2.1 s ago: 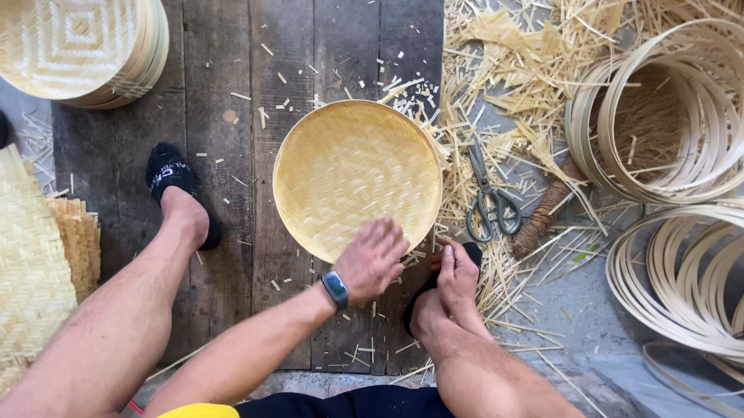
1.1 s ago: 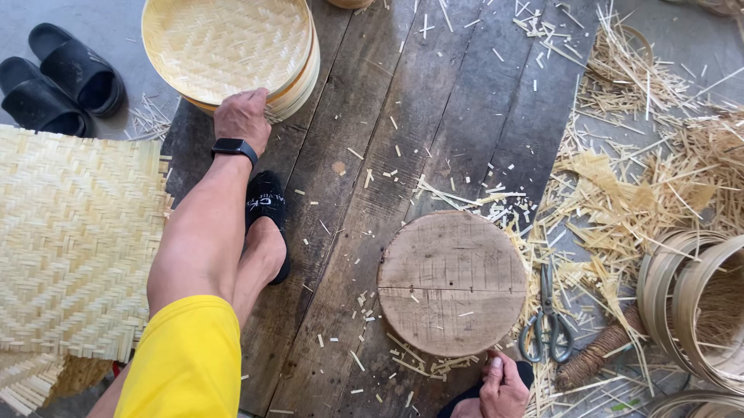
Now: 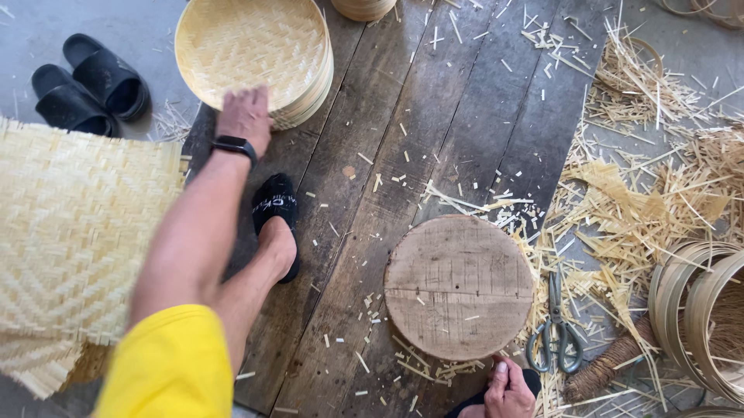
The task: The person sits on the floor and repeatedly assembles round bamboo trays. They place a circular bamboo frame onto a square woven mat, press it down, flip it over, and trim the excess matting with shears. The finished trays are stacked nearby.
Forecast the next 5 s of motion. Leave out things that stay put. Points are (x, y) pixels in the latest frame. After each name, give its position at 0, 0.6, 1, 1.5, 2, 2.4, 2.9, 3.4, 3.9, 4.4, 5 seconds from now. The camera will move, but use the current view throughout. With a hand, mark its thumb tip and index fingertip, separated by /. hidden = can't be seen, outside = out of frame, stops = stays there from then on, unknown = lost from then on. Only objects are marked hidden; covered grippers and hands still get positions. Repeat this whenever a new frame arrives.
round woven bamboo tray: (251, 44) (274, 105) stops
woven bamboo mat: (79, 232) (1, 200) (471, 266) (446, 285) (456, 286) (476, 294) (452, 279) stops
left hand: (266, 116)/(261, 82) (80, 202)/(71, 209) (436, 373)/(459, 346) (384, 265)/(377, 259) (386, 277)/(378, 279) (416, 302)/(412, 304) (422, 325)/(453, 295) (436, 339)/(460, 288) stops
right hand: (502, 364)/(498, 355) (505, 359)/(501, 351) (577, 349)/(535, 328) (514, 324)/(521, 315) (442, 330)/(456, 295) (444, 333)/(459, 298) (466, 289)/(479, 258) (460, 252)/(473, 218) (711, 349)/(732, 344) (732, 382)/(724, 368) outside

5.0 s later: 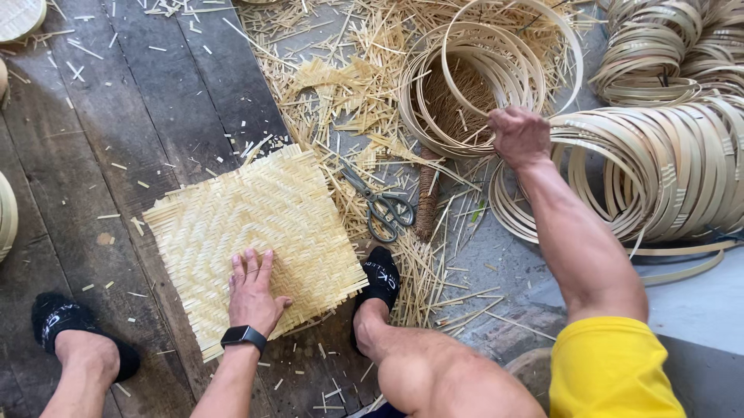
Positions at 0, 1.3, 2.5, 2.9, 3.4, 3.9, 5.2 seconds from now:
bamboo hoop: (513, 58) (249, 287) (201, 234) (250, 245) stops
left hand: (290, 299)/(266, 248) (104, 294)/(142, 314) (93, 306)/(106, 284) (192, 282)/(178, 269) (196, 281)/(181, 276) (201, 282)/(193, 278) (226, 183)/(226, 172)
right hand: (489, 115)/(493, 122) (236, 177)/(302, 188) (316, 199)/(308, 186) (319, 217)/(321, 210) (321, 215)/(322, 207) (324, 215)/(328, 207) (255, 322)/(233, 284)

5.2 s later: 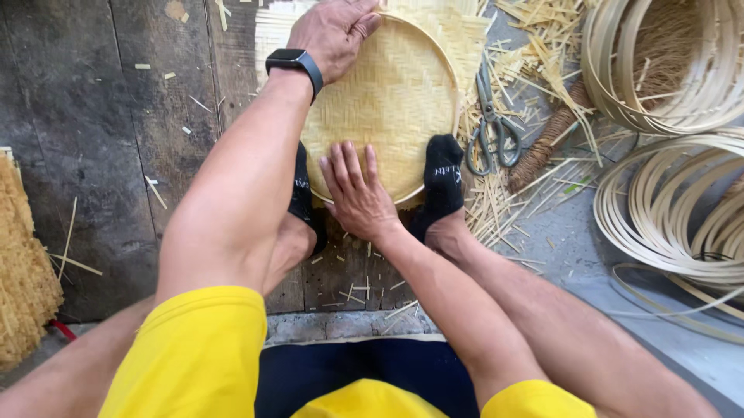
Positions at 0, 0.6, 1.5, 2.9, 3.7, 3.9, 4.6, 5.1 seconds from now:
woven bamboo mat: (372, 107) (370, 97) (365, 113) (362, 133) (361, 125) (360, 136) stops
bamboo hoop: (370, 110) (369, 108) (363, 118) (362, 136) stops
metal shears: (489, 122) (489, 122) (489, 122) (489, 122) (489, 122) (489, 122) (489, 122) (471, 120)
left hand: (381, 16)/(381, 1) (373, 13)/(363, 27) (333, 4)/(320, 21) (238, 104)/(248, 122) (231, 75)/(269, 96) (250, 65)/(270, 87) (291, 11)/(289, 39) (363, 51)/(344, 49)
right hand: (323, 202)/(323, 152) (386, 27)/(388, 8) (434, 47)/(425, 88) (466, 145)/(474, 138) (433, 118)/(442, 109) (423, 151)/(438, 141) (469, 117)/(456, 122) (462, 162)/(477, 148)

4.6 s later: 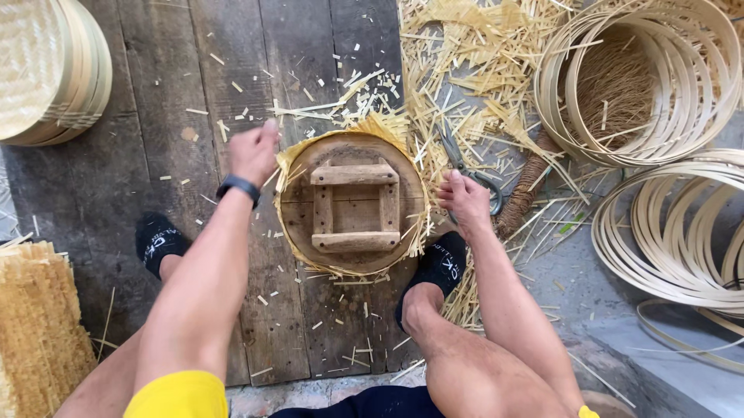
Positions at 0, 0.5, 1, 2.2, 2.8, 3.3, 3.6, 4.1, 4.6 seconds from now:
woven bamboo mat: (352, 201) (352, 203) (348, 203) (347, 204) (348, 205) (347, 209) (346, 208) (341, 208) (338, 210)
bamboo hoop: (352, 203) (352, 207) (348, 205) (347, 205) (348, 207) (347, 209) (346, 208) (341, 208) (338, 210)
round wooden mold: (353, 203) (352, 208) (348, 205) (348, 207) (349, 207) (347, 209) (346, 208) (341, 209) (339, 211)
metal shears: (465, 171) (457, 176) (441, 194) (438, 178) (415, 161) (424, 157) (422, 164) (403, 167) (405, 166)
left hand: (274, 119)/(279, 138) (346, 133)/(331, 132) (363, 174)/(295, 184) (393, 197)/(328, 172) (396, 221)/(350, 168) (390, 241)/(367, 177) (384, 244)/(372, 179) (390, 196)/(329, 187) (388, 221)/(337, 188)
right hand: (452, 174)/(444, 178) (461, 212)/(476, 195) (439, 218)/(466, 200) (446, 185)/(467, 182) (441, 173)/(452, 165) (433, 179)/(457, 160) (437, 188)/(457, 174) (426, 185)/(447, 170) (434, 179)/(445, 175)

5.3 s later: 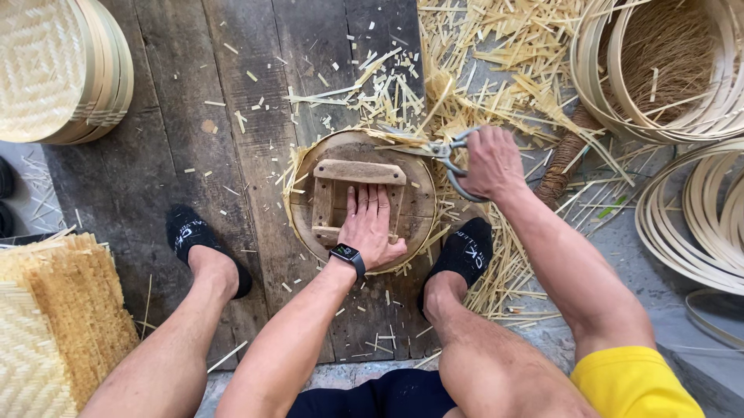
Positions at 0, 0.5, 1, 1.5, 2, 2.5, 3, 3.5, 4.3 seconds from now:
woven bamboo mat: (362, 201) (355, 205) (354, 207) (353, 207) (357, 208) (352, 206) (350, 211) (357, 211) (353, 205)
bamboo hoop: (362, 201) (355, 205) (354, 207) (353, 207) (357, 208) (352, 206) (350, 211) (357, 211) (353, 205)
round wooden mold: (362, 201) (355, 205) (355, 208) (352, 207) (356, 209) (352, 206) (350, 211) (358, 213) (353, 205)
metal shears: (435, 151) (422, 153) (426, 156) (439, 151) (435, 163) (446, 164) (448, 158) (508, 141) (515, 145)
left hand: (404, 244)/(378, 184) (383, 183)/(313, 181) (396, 191)/(331, 167) (402, 218)/(359, 165) (399, 235)/(382, 173) (382, 249)/(395, 190) (367, 259)/(399, 213) (359, 135)/(358, 123) (302, 159)/(301, 157)
right hand: (456, 165)/(481, 151) (451, 172)/(470, 155) (444, 174)/(471, 155) (455, 177)/(482, 154) (461, 177)/(474, 165) (462, 169)/(482, 170) (468, 169)/(481, 172) (475, 180)/(497, 166) (416, 218)/(426, 214)

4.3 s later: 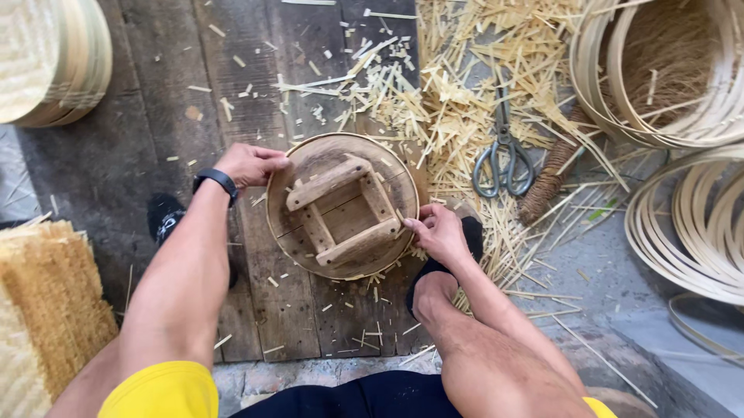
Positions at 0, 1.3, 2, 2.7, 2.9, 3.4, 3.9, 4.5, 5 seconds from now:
woven bamboo mat: (343, 207) (351, 193) (315, 169) (312, 183) (319, 182) (341, 147) outside outside (3, 58)
bamboo hoop: (343, 207) (351, 193) (315, 169) (312, 183) (319, 182) (341, 147) outside outside (3, 58)
round wooden mold: (343, 207) (350, 193) (419, 201) (378, 185) (368, 181) (347, 173) stops
woven bamboo mat: (14, 348) (14, 348) (14, 348) (14, 348) (14, 348) (14, 348) (14, 348) (14, 348) outside
left hand: (290, 159)/(290, 156) (311, 245)/(303, 240) (263, 209)/(263, 165) (224, 116)/(233, 132) (280, 123)/(264, 120) (326, 245)/(340, 222) (47, 96)/(44, 76) (67, 85)/(63, 67) (93, 326)/(7, 326)
right hand: (407, 221)/(416, 217) (393, 239)/(404, 193) (490, 193)/(443, 169) (426, 207)/(414, 207) (426, 223)/(426, 223) (430, 218)/(430, 221) stops

